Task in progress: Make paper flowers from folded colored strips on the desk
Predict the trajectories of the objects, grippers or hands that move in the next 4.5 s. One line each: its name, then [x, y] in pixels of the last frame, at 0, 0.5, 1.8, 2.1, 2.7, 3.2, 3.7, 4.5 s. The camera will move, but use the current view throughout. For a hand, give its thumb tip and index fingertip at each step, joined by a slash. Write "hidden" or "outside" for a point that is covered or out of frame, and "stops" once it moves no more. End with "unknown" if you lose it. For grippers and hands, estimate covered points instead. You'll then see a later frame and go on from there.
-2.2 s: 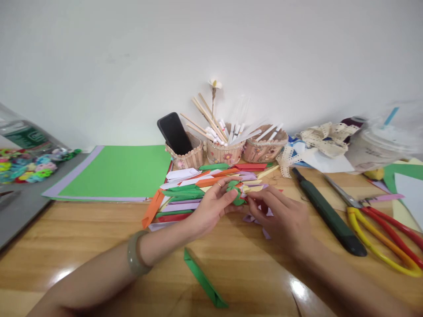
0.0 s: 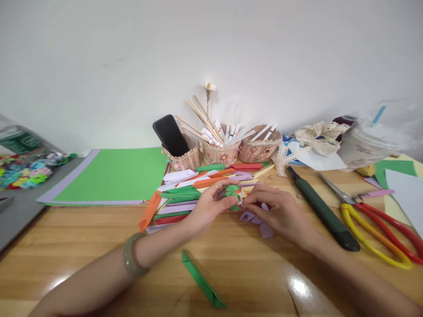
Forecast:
left hand: [240, 197]/[240, 184] [239, 196]/[238, 184] [238, 192]/[237, 182] [235, 190]/[235, 179] [232, 186]/[234, 180] [237, 191]/[235, 181] [224, 179]/[240, 184] [247, 209]/[243, 181]
right hand: [246, 202]/[244, 209] [243, 201]/[240, 205] [245, 200]/[240, 200] [247, 200]/[242, 196] [251, 200]/[244, 196] [247, 201]/[245, 200] [252, 198]/[246, 195] [248, 203]/[245, 200]

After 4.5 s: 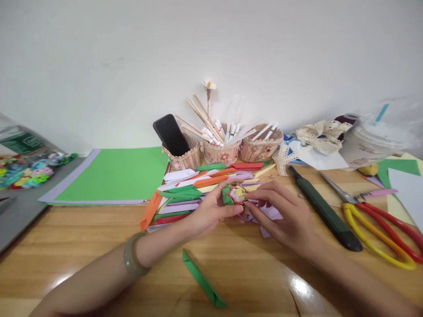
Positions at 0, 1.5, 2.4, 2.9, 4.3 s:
left hand: [248, 209]/[244, 181] [248, 215]/[242, 186] [251, 221]/[245, 189] [247, 214]/[241, 185] [252, 222]/[247, 191]
right hand: [249, 203]/[246, 199] [249, 202]/[246, 207] [251, 207]/[251, 215] [249, 204]/[243, 208] [249, 210]/[249, 219]

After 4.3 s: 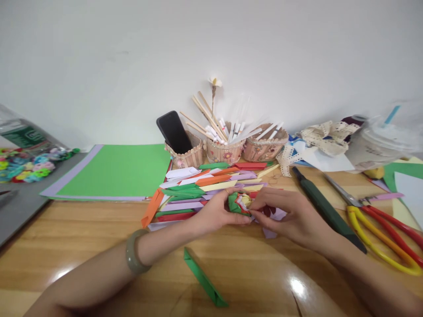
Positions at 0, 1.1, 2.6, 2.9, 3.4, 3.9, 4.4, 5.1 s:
multicolored paper flower with green outer petals: [239, 203] [239, 207] [234, 196] stops
left hand: [255, 223]/[251, 191] [253, 231]/[249, 194] [252, 219]/[244, 186] [252, 221]/[243, 186] [250, 222]/[251, 183] [242, 217]/[248, 183] [249, 219]/[247, 189] [251, 214]/[241, 185]
right hand: [252, 211]/[253, 219] [250, 215]/[250, 222] [260, 209]/[246, 201] [263, 209]/[250, 207] [256, 203]/[251, 204] [257, 204]/[252, 203] [253, 207]/[249, 206] [257, 204]/[252, 202]

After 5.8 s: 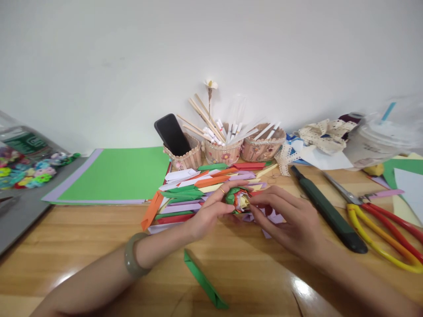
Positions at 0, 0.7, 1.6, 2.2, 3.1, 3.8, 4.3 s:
left hand: [235, 209]/[248, 184] [247, 212]/[251, 194] [243, 206]/[243, 185] [242, 204]/[245, 187] [243, 211]/[248, 190] [240, 208]/[246, 187] [239, 208]/[249, 190]
right hand: [254, 205]/[251, 207] [251, 210]/[250, 207] [251, 203]/[245, 205] [248, 202]/[242, 204] [245, 198]/[249, 209] [248, 195]/[245, 207] [245, 199]/[246, 207]

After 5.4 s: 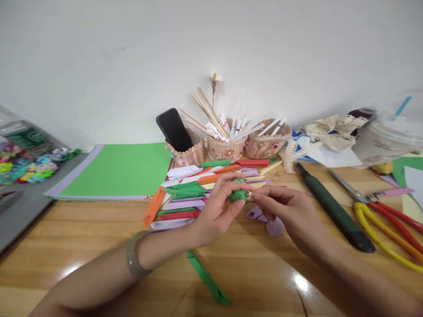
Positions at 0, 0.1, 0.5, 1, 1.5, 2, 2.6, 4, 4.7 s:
multicolored paper flower with green outer petals: [240, 193] [241, 193] [240, 191] [241, 192] [244, 193] [244, 202] [242, 203] [243, 201] [246, 197]
left hand: [243, 202]/[254, 191] [246, 204]/[256, 193] [244, 201]/[252, 191] [245, 204]/[253, 192] [235, 187]/[245, 178] [236, 185]/[251, 185] [235, 184]/[252, 189] [237, 189]/[252, 183] [243, 208]/[251, 183]
right hand: [251, 195]/[255, 207] [250, 195]/[250, 203] [253, 192]/[247, 196] [249, 196]/[253, 205] [261, 192]/[259, 192] [258, 197]/[255, 196] [256, 200]/[252, 202] [260, 203]/[253, 202] [262, 196]/[262, 205]

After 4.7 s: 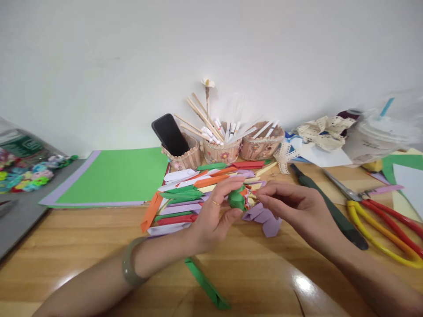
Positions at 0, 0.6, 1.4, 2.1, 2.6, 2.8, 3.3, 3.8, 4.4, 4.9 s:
left hand: [238, 210]/[244, 185] [239, 212]/[249, 189] [241, 213]/[256, 204] [242, 212]/[249, 197] [240, 210]/[252, 203] [242, 211]/[250, 199] [247, 214]/[247, 195] [248, 212]/[245, 194] [234, 195]/[239, 181] [233, 190]/[243, 184]
right hand: [255, 197]/[256, 206] [257, 197]/[253, 200] [252, 199]/[252, 205] [252, 198]/[249, 202] [249, 196]/[246, 203] [251, 196]/[249, 202] [249, 196]/[252, 204] [249, 194]/[253, 203] [261, 183]/[255, 188] [251, 198]/[251, 206]

